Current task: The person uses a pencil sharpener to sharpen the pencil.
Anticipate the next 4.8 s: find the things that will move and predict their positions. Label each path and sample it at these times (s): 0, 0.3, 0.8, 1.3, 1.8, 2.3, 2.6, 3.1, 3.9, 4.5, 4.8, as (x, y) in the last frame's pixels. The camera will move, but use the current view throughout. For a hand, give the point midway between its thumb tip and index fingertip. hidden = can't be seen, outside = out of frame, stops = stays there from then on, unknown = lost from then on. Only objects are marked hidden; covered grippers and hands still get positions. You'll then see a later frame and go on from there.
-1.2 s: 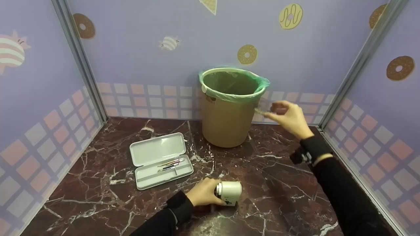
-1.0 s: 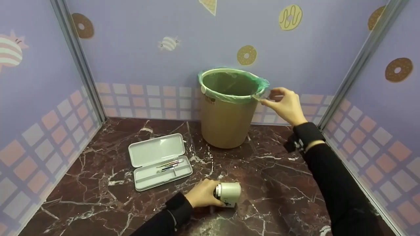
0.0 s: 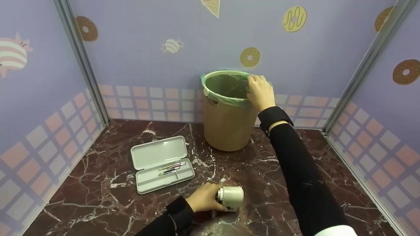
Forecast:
clear plastic shavings drawer: hidden hidden hidden hidden hidden hidden hidden hidden (250, 87) (261, 105) (261, 136)
right hand: (247, 83) (244, 82) (239, 84) (237, 86) (237, 86) (239, 86) (244, 83) (248, 82) (249, 83) (260, 105) (262, 131)

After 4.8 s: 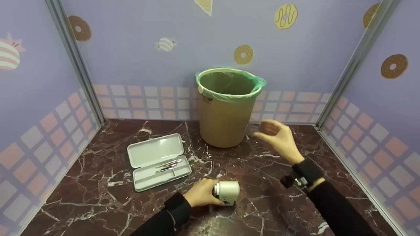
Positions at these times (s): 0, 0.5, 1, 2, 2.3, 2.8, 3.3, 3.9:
clear plastic shavings drawer: (255, 131) (251, 168) (251, 189) (246, 196) (244, 197) (242, 197) (239, 198) hidden
right hand: (256, 127) (252, 166) (249, 186) (244, 191) (242, 192) (240, 193) (235, 193) (230, 193)

